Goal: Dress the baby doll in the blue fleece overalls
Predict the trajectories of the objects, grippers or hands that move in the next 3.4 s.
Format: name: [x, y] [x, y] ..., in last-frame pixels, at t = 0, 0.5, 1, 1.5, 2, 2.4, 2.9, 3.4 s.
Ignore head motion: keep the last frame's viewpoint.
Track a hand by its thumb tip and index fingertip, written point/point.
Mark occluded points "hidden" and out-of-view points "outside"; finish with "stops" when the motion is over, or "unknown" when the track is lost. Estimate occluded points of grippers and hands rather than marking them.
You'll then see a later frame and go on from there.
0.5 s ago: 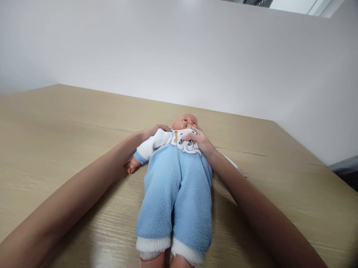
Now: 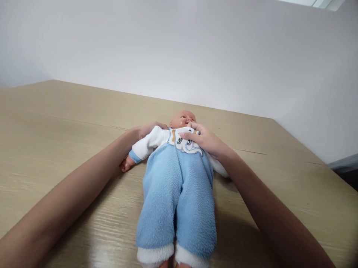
right hand: [178, 135]/[186, 134] [185, 145]/[193, 146] [185, 146]/[192, 147] [186, 143]/[192, 147] [214, 153]/[217, 145] [236, 181]/[236, 164] [241, 166]/[242, 157] [211, 141]/[215, 132]

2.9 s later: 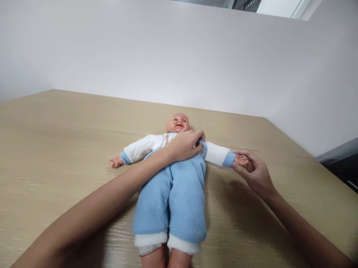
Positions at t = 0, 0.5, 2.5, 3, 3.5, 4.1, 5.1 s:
left hand: [200, 145]/[203, 142] [204, 151]/[201, 139] [197, 138]/[197, 136] [191, 132]/[194, 130] [192, 137]/[194, 137] [193, 136]/[193, 132] [150, 149]/[152, 156]
right hand: [230, 161]/[232, 154] [202, 140]/[206, 132] unknown

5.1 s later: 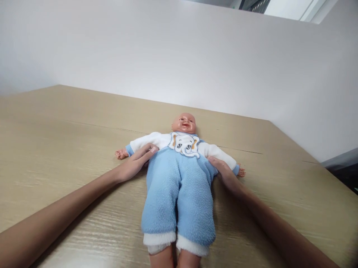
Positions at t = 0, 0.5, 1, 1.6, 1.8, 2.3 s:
left hand: [157, 148]/[159, 155] [160, 149]/[158, 151] [181, 141]/[185, 140] [214, 159]/[219, 149] [214, 152]/[217, 144] [207, 135]/[202, 127]
right hand: [206, 156]/[203, 166] [206, 157]/[206, 162] [226, 169]/[232, 154] [229, 168]/[232, 155] [225, 169]/[226, 155] [203, 179]/[198, 163]

